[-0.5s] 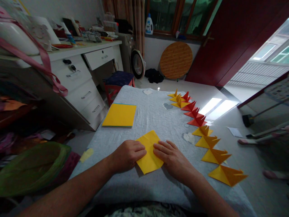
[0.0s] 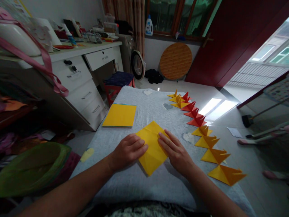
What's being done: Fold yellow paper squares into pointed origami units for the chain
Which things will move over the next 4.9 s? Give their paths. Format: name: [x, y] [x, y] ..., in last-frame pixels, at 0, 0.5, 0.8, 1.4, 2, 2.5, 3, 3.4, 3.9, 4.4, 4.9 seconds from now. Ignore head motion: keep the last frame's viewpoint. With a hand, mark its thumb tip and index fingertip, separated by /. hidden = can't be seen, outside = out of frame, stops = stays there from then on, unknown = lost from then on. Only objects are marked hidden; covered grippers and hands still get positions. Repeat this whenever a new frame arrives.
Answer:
yellow origami paper: [151, 146] [151, 147] [151, 146] [150, 137] [151, 138] [152, 139] [152, 139] [153, 139] stops
left hand: [144, 149]/[148, 148] [141, 151]/[143, 152] [137, 147]/[139, 150] [141, 138]/[143, 131] [140, 138]/[144, 131] [140, 139]/[146, 135] [141, 138]/[146, 135] [141, 138]/[145, 136] [142, 141]/[145, 140] stops
right hand: [167, 149]/[156, 141] [164, 150]/[156, 149] [166, 147]/[159, 150] [163, 138]/[162, 136] [162, 141]/[160, 140] [162, 142]/[160, 143] [163, 141]/[159, 139] [163, 140]/[158, 139] [164, 141]/[159, 140] stops

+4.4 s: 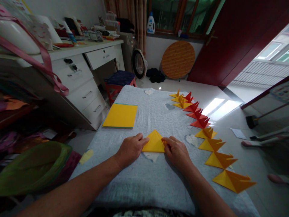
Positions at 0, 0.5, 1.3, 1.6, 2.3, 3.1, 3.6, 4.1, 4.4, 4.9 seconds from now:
left hand: [142, 143]/[146, 142] [141, 144]/[148, 142] [142, 143]/[146, 142] [146, 145]/[149, 142] [146, 147]/[152, 142] [135, 155]/[143, 152] [125, 156]/[135, 150] [131, 158]/[136, 154] [129, 158]/[134, 154] [127, 160]/[132, 156]
right hand: [166, 144]/[161, 141] [167, 145]/[161, 141] [167, 144]/[161, 140] [164, 143]/[162, 143] [157, 143]/[155, 142] [153, 157]/[149, 150] [139, 171]/[139, 149] [151, 171]/[153, 152] [165, 169]/[166, 153] [179, 167]/[180, 155]

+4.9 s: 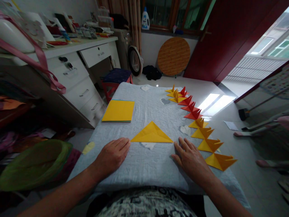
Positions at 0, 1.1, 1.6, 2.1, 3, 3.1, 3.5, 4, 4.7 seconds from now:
left hand: [127, 149]/[130, 146] [142, 126]/[139, 114] [141, 130]/[141, 125] [141, 133]/[142, 125] [141, 129]/[140, 123] [140, 129]/[139, 122] [141, 129]/[140, 123] [143, 132]/[144, 126] [145, 132]/[148, 133]
right hand: [174, 154]/[174, 144] [171, 121]/[171, 122] [159, 137]/[152, 132] [155, 139]/[150, 137] [164, 141]/[163, 132] [164, 141]/[162, 132] [163, 134]/[164, 130] [161, 134]/[160, 130] [158, 134]/[154, 135]

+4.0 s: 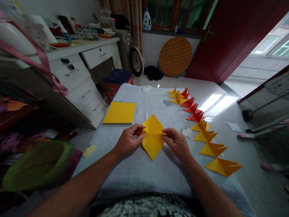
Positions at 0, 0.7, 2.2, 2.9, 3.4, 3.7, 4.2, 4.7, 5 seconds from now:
yellow origami paper: [153, 136] [152, 143] [149, 135] stops
left hand: [144, 135]/[146, 129] [147, 136]/[149, 136] [151, 129]/[148, 129] [149, 127]/[149, 125] [145, 130]/[147, 129] [143, 150]/[148, 143] [144, 165]/[147, 145] [142, 159]/[142, 140] [146, 158]/[146, 138]
right hand: [163, 137]/[162, 133] [160, 137]/[156, 138] [160, 150]/[157, 149] [149, 151]/[147, 150] [148, 151]/[147, 149] [150, 149]/[147, 147] [152, 150]/[150, 139] [155, 143]/[156, 133] [159, 140]/[156, 133]

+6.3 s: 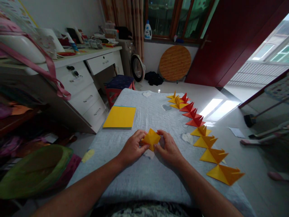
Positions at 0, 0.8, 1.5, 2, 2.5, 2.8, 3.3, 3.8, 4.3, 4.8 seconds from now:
left hand: [148, 145]/[149, 140] [149, 143]/[137, 122] [152, 142]/[150, 141] [151, 143]/[145, 127] [150, 144]/[148, 132] [150, 144]/[147, 133] [148, 144]/[146, 136] [145, 146]/[150, 146] [148, 144]/[153, 142] [145, 143]/[152, 140]
right hand: [157, 145]/[156, 132] [156, 142]/[157, 139] [159, 140]/[159, 137] [160, 141]/[159, 133] [159, 142]/[157, 134] [159, 144]/[157, 140] [159, 143]/[158, 134] [160, 143]/[157, 143] [160, 144]/[155, 143] [162, 138]/[163, 139]

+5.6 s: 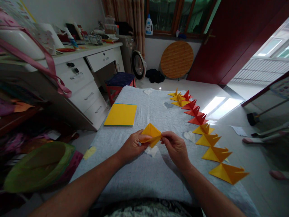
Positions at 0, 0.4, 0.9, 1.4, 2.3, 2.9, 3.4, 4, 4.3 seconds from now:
yellow origami paper: [151, 134] [151, 135] [151, 135] [152, 138] [152, 141] [151, 138] [150, 137] stops
right hand: [163, 138]/[161, 137] [163, 139]/[160, 137] [162, 139]/[160, 137] [161, 149]/[155, 145] [158, 151]/[152, 151] [157, 147]/[158, 136] [159, 144]/[158, 135] [161, 140]/[160, 140] [160, 140]/[159, 140]

